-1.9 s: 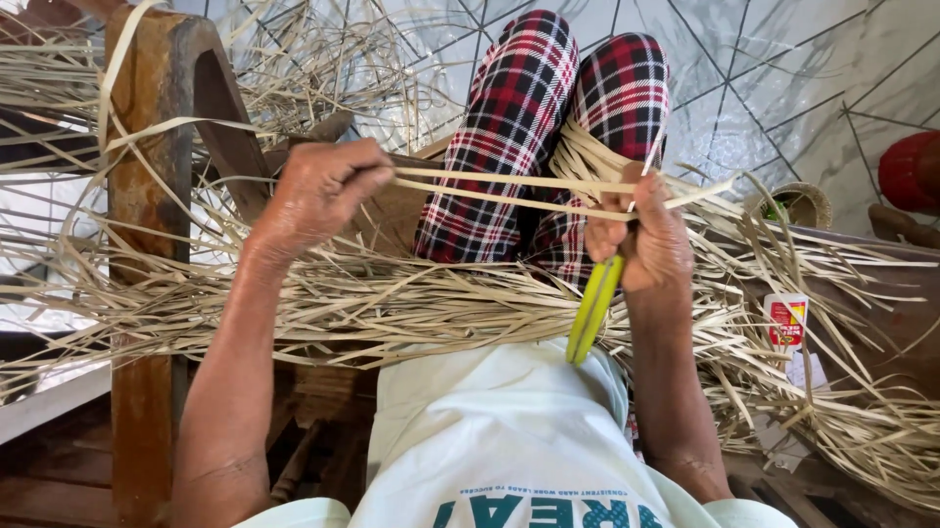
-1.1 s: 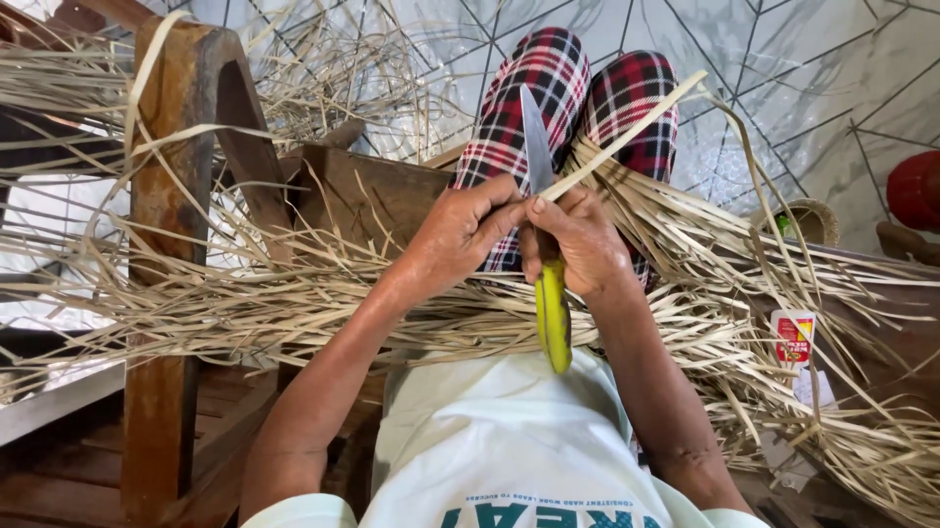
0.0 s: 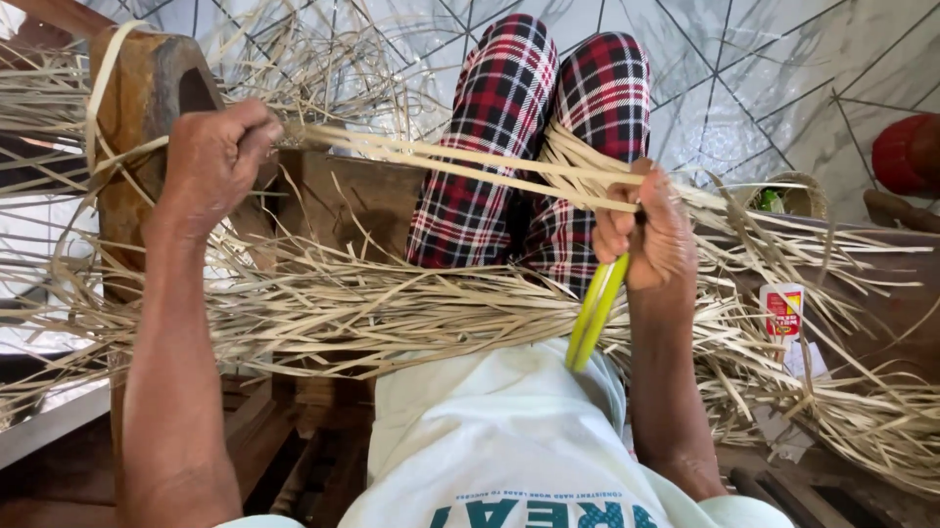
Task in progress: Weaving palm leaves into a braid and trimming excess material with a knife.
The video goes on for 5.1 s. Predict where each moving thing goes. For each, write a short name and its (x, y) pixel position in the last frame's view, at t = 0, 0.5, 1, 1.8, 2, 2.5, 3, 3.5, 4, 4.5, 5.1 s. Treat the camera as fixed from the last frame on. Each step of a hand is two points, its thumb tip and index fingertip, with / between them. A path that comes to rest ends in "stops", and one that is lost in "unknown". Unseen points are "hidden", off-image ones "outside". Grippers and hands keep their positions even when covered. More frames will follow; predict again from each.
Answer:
knife with yellow-green handle: (617, 257) (602, 194) (592, 197) (564, 199) (555, 206) (566, 222) (518, 225) (516, 205) (531, 206) (568, 225) (648, 254)
pair of palm leaf strips: (492, 167) (560, 151) (568, 165) (492, 155) (476, 158) (449, 165) (437, 172) (413, 190) (439, 202) (484, 184) (468, 154)
left hand: (273, 135)/(276, 155) (495, 210)/(499, 217) (563, 172)/(587, 129) (521, 143)/(544, 158) (504, 145)/(523, 169) (416, 152)/(436, 192) (451, 154)/(473, 183) (482, 154)/(499, 185) (482, 167)/(505, 198) (426, 167)/(449, 182) (287, 96)/(314, 127)
right hand: (650, 181)/(637, 205) (623, 151)/(611, 168) (601, 154)/(591, 148) (562, 148)/(578, 155) (556, 156)/(567, 173) (568, 167)/(575, 193) (508, 191)/(522, 194) (510, 166)/(513, 165) (536, 164)/(530, 175) (584, 176)/(570, 200) (696, 193)/(669, 215)

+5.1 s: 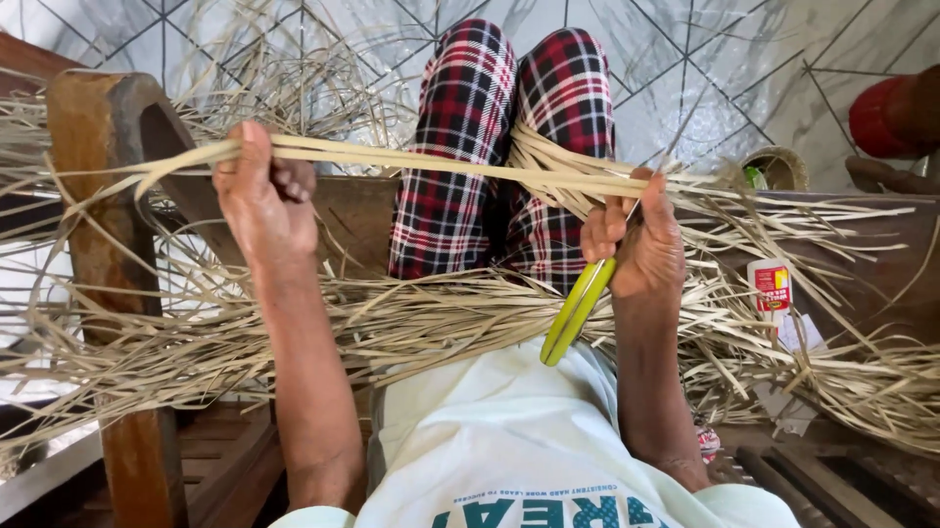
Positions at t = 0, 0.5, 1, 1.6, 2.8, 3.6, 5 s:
knife with yellow-green handle: (617, 246) (652, 262) (552, 207) (552, 220) (740, 314) (506, 262) (684, 246)
pair of palm leaf strips: (426, 164) (469, 110) (549, 173) (531, 189) (446, 108) (406, 259) (279, 173)
left hand: (237, 125)/(269, 152) (198, 23)/(251, 40) (466, 167)/(504, 173) (409, 175)/(450, 179) (300, 94)/(323, 101) (453, 251)/(464, 226) (153, 165)/(177, 166)
right hand: (658, 181)/(634, 206) (697, 192)/(675, 214) (550, 162)/(550, 179) (544, 187)/(535, 204) (818, 272)/(805, 269) (481, 208)/(479, 234) (670, 214)/(670, 236)

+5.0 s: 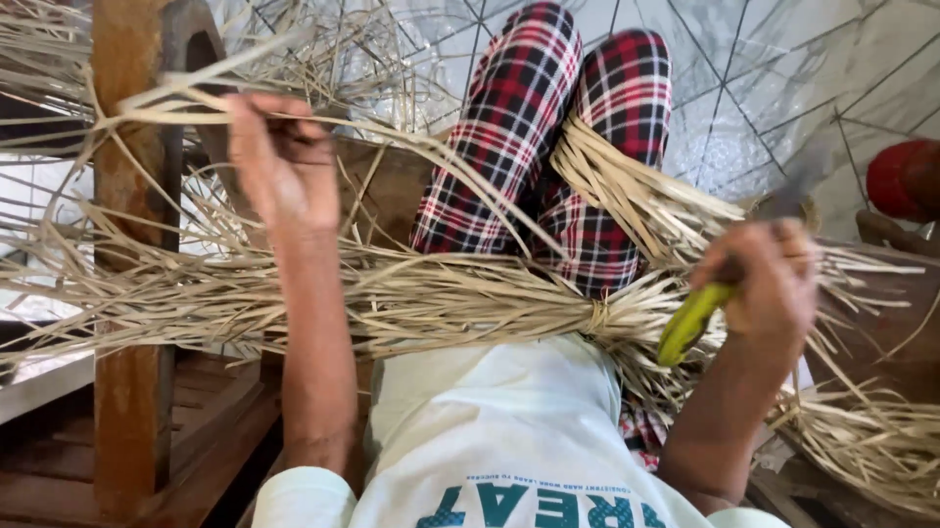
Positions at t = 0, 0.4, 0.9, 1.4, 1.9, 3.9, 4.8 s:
knife with yellow-green handle: (734, 267) (552, 290) (531, 266) stops
pair of palm leaf strips: (352, 125) (322, 88) (316, 70) (475, 163) (488, 185) (589, 165) (505, 103)
left hand: (231, 94)/(255, 99) (210, 86)/(252, 78) (198, 80)/(241, 73) (385, 121)/(436, 127) (417, 142)/(469, 159) (451, 93)/(475, 90) (274, 12)/outside
right hand: (730, 234)/(730, 254) (514, 289)/(518, 293) (473, 248)/(488, 236) (500, 224)/(481, 166) (533, 210)/(519, 169) (858, 325)/(833, 318) (661, 250)/(653, 246)

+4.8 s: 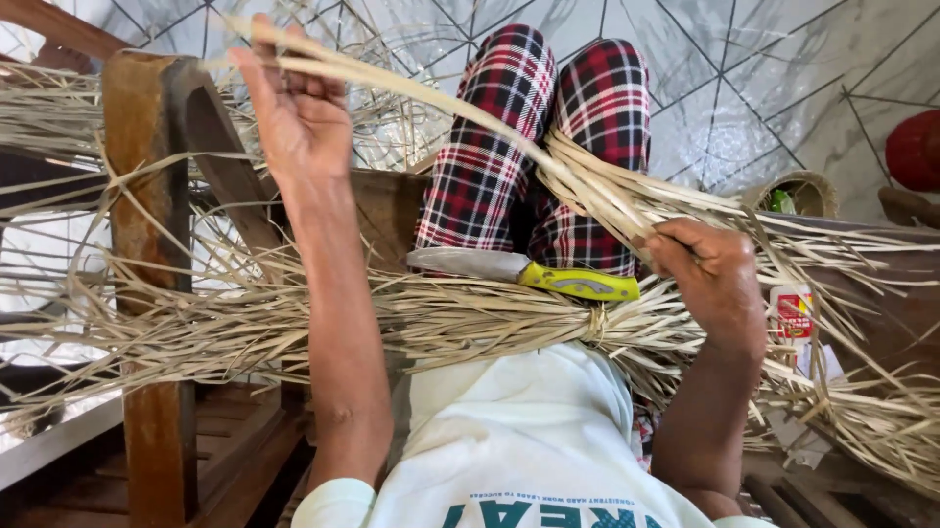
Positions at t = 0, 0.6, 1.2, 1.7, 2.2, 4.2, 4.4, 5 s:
pair of palm leaf strips: (470, 114) (647, 112) (650, 122) (649, 156) (653, 177) hidden hidden hidden
smaller bunch of palm strips: (690, 213) (690, 213) (690, 213) (690, 213) (690, 213) (820, 172) (802, 191) (503, 249)
left hand: (242, 54)/(280, 26) (602, 202)/(606, 142) (635, 240)/(644, 170) (664, 252)/(670, 180) (660, 255)/(670, 184) (663, 145)/(659, 163) (661, 151)/(667, 152) (589, 189)/(615, 149)
right hand: (644, 244)/(636, 240) (678, 179)/(658, 179) (666, 146)/(663, 160) (679, 173)/(685, 198) (671, 187)/(678, 197) outside (764, 294)/(769, 271) (562, 277)/(563, 278)

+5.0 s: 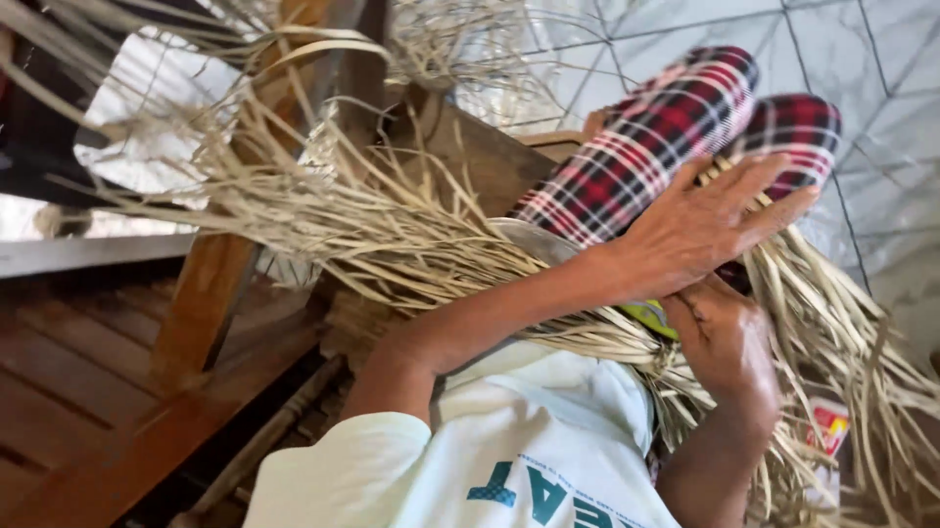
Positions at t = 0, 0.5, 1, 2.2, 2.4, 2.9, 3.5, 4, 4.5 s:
large tied bundle of palm strips: (470, 264) (419, 265) (402, 254) (329, 229) (327, 231) (318, 244) (378, 258) (410, 256) (418, 257)
single long palm leaf strip: hidden hidden hidden hidden hidden hidden hidden (467, 135) (456, 84)
left hand: (753, 222)/(812, 191) (293, 229)/(302, 261) (263, 233)/(271, 272) (302, 207)/(247, 145) (287, 198)/(227, 140) (303, 194)/(273, 154) (339, 207)/(325, 163) (362, 224)/(361, 189) (362, 230)/(353, 180)
right hand: (666, 298)/(663, 298) (419, 303)/(427, 219) (371, 169)/(429, 173) (350, 260)/(329, 206) (354, 250)/(315, 213) (323, 326)/(306, 236) (403, 153)/(401, 141) (570, 64)/(534, 90) (481, 92)/(485, 59)

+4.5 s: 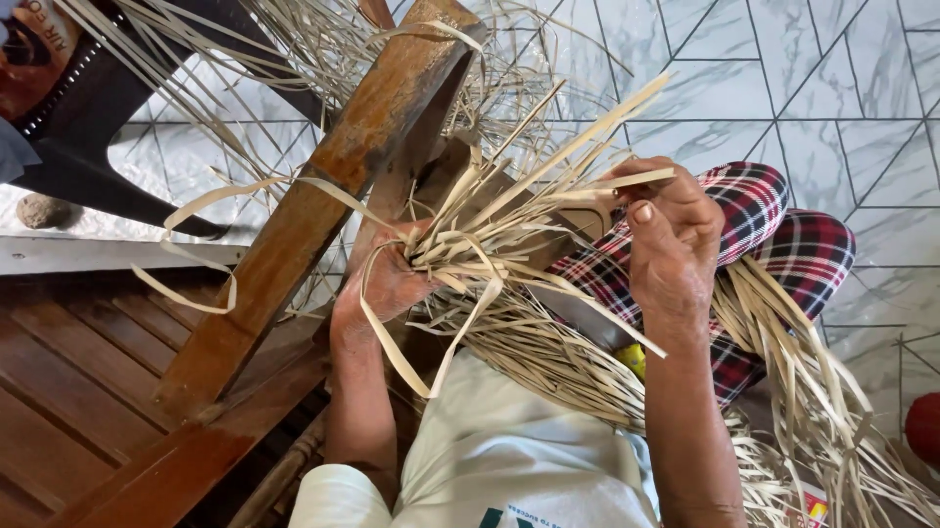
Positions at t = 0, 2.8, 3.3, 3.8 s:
large tied bundle of palm strips: (492, 311) (514, 332) stops
single long palm leaf strip: (602, 185) hidden (651, 215) (490, 191)
left hand: (465, 284)/(461, 236) (492, 308)/(488, 218) (495, 218)/(501, 224) (482, 222)/(481, 235)

